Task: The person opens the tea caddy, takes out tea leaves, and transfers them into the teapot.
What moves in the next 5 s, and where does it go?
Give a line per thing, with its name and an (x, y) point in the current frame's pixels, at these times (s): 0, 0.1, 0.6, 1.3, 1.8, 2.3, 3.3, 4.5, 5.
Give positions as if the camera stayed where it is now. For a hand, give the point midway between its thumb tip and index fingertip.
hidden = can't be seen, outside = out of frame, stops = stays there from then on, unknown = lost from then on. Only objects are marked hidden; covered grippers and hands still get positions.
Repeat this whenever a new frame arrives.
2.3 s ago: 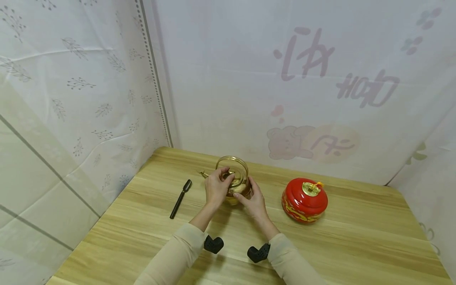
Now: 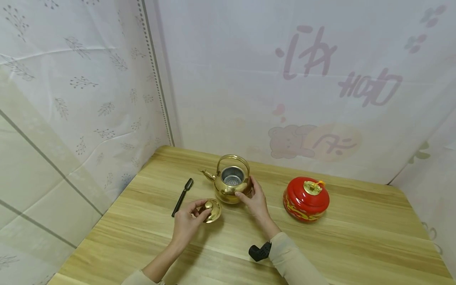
gold teapot lid: (210, 210) (210, 213) (206, 219) (204, 224) (204, 225) stops
left hand: (204, 208) (202, 210) (200, 217) (197, 222) (197, 224) (196, 225) (196, 225) (225, 213) (249, 209)

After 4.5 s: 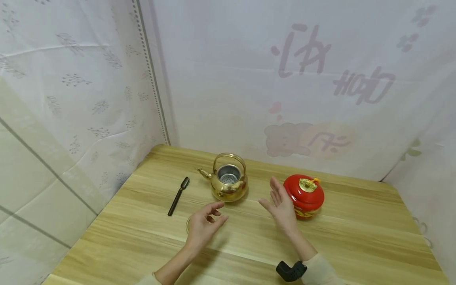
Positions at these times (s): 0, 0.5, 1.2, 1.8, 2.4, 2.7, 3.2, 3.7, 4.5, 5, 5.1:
left hand: (221, 212) (246, 207) (275, 192) (289, 186) (294, 181) (298, 180) (303, 182) stops
right hand: (261, 189) (305, 196) (321, 203) (314, 200) stops

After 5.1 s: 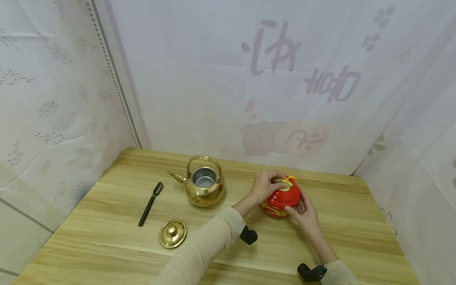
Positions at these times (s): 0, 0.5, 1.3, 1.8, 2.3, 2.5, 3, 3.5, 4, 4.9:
red tea caddy lid with tassel: (281, 190) (281, 190) (282, 186) (277, 179) (267, 185) (263, 190) (254, 209) (252, 234) (250, 249) (250, 256)
left hand: (282, 183) (282, 182) (282, 180) (275, 173) (263, 179) (259, 185) (250, 206) (248, 232) (249, 249) (249, 256)

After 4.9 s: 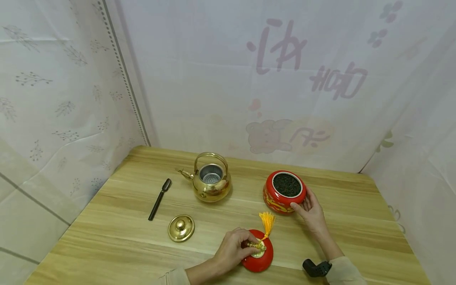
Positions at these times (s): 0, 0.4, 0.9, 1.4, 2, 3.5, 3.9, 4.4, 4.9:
black tea scoop: (160, 199) (160, 199) (160, 199) (160, 199) (160, 199) (158, 199) (153, 191) (165, 178) (214, 179)
left hand: (255, 251) (254, 251) (240, 232) (184, 201) (153, 201) (148, 206) (142, 200) (154, 187) (199, 187)

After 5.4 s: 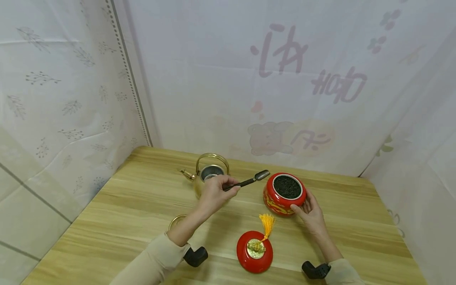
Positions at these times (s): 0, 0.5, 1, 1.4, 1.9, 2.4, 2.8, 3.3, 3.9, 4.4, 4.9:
black tea scoop: (247, 182) (262, 182) (269, 183) (272, 184) (275, 185) (277, 184) (277, 185) stops
left hand: (234, 188) (251, 185) (258, 184) (262, 183) (265, 185) (269, 185) (270, 186) (272, 186) (271, 187) (271, 187) (275, 187)

